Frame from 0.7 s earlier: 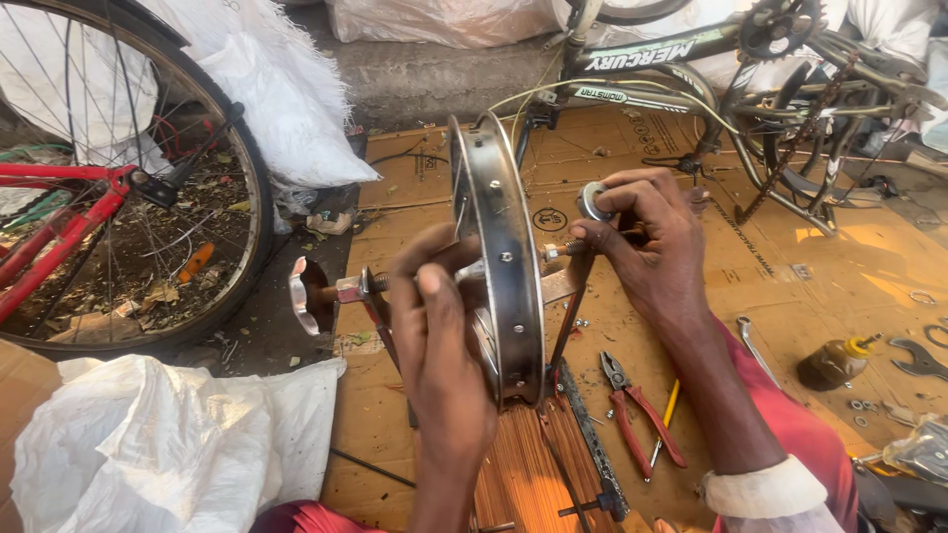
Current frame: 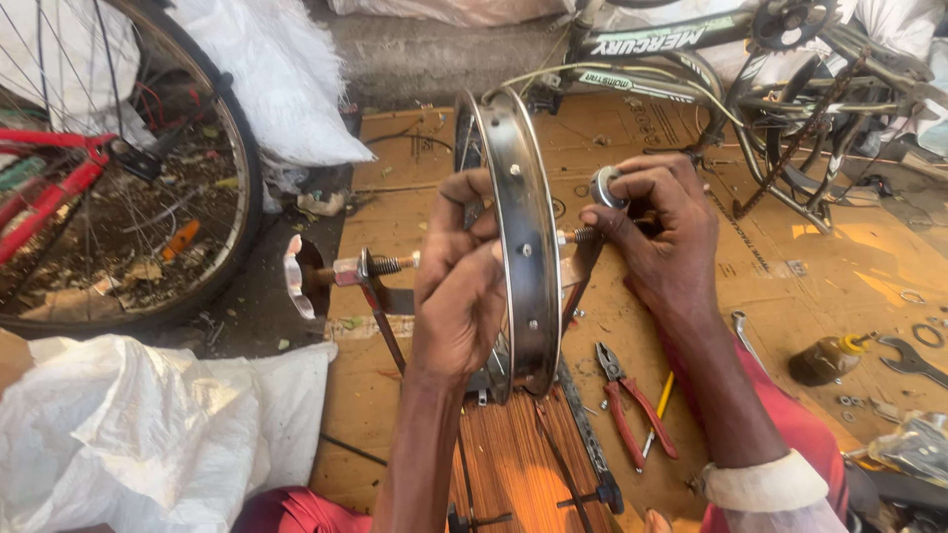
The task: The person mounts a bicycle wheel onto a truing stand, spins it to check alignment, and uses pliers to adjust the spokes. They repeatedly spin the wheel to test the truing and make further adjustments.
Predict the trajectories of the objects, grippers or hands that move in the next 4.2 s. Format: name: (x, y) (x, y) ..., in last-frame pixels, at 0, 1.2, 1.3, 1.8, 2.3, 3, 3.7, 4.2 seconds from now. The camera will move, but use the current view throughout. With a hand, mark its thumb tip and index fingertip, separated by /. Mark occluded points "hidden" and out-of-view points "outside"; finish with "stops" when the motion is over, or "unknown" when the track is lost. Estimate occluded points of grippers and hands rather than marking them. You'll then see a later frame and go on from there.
round silver spoke key: (609, 187) (609, 188) (610, 189) (612, 188) (611, 187) (612, 188) (582, 227) hidden
left hand: (505, 250)/(489, 177) (502, 237)/(480, 164) (503, 245)/(479, 171) (504, 245)/(484, 170) (506, 247)/(488, 168) (490, 226)/(482, 171) (515, 194)/(485, 164) (509, 209)/(487, 177)
right hand: (585, 212)/(612, 196) (585, 213)/(615, 193) (585, 213)/(614, 194) (584, 214)/(613, 194) (585, 211)/(613, 194) (586, 215)/(615, 196) (557, 258)/(598, 199) (521, 237)/(514, 205)

